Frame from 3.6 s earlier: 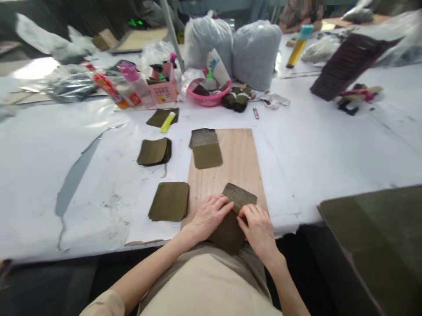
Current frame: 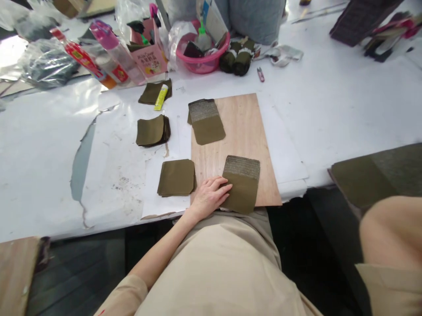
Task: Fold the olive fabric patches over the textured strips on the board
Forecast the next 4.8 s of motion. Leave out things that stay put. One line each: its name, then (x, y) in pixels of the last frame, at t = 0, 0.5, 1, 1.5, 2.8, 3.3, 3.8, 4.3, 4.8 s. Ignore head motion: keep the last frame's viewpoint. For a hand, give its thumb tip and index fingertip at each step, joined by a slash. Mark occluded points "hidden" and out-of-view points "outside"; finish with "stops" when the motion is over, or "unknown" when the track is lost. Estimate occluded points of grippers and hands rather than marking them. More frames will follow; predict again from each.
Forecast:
left hand: (229, 195)/(234, 187) (229, 194)/(234, 187) (229, 194)/(233, 187) (231, 188)/(234, 186) (236, 176)/(232, 176) (234, 176)/(228, 174) (231, 172)/(231, 174) (227, 174)/(231, 174) (227, 174)/(232, 175)

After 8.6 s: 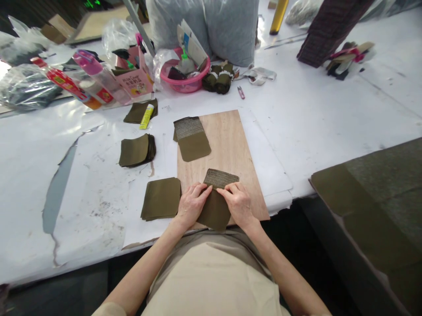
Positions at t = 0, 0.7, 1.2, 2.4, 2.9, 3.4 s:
left hand: (206, 195)/(212, 187) (209, 198)/(217, 189) (211, 199)/(221, 189) (219, 201)/(230, 193) (219, 201)/(230, 194) (209, 197)/(215, 191)
right hand: (222, 194)/(217, 191) (229, 196)/(224, 192) (231, 197)/(225, 193) (238, 201)/(231, 195) (242, 201)/(235, 196) (228, 196)/(231, 198)

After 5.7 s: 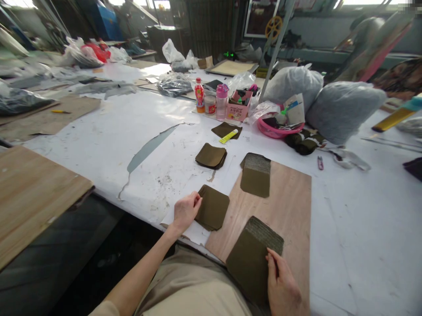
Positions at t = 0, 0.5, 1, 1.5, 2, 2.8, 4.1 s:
fanned stack of olive patches with textured strips: (255, 257) (251, 255) (249, 259) (248, 268) (246, 265) stops
left hand: (200, 198)/(198, 201) (201, 197)/(199, 197) (219, 220)/(220, 220) (241, 262)/(246, 256) (247, 251)/(246, 250) (250, 249)/(248, 248) (250, 246)/(243, 238)
right hand: (270, 259)/(269, 250) (264, 258)/(264, 251) (258, 263)/(258, 262) (257, 268)/(256, 267) (259, 255)/(258, 255) (256, 256)/(256, 258) (256, 254)/(257, 250)

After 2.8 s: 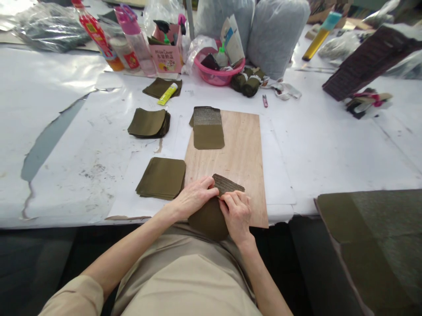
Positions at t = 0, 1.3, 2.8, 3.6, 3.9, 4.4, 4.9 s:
left hand: (215, 196)/(214, 197) (214, 194)/(207, 191) (206, 192)/(211, 192) stops
right hand: (221, 199)/(221, 201) (220, 198)/(221, 194) (222, 198)/(216, 193) stops

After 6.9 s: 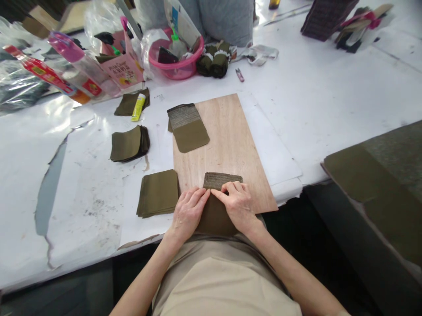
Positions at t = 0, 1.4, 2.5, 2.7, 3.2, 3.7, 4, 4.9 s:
left hand: (204, 202)/(212, 191) (209, 203)/(217, 191) (213, 203)/(225, 192) (214, 203)/(226, 192) (216, 203)/(230, 193) (218, 204)/(232, 194) (219, 204)/(234, 194) (218, 205)/(230, 193)
right hand: (219, 195)/(213, 191) (230, 197)/(225, 193) (237, 198)/(231, 194) (237, 198)/(231, 194) (241, 198)/(235, 195) (242, 198)/(237, 196) (243, 199)/(236, 196) (247, 203)/(236, 196)

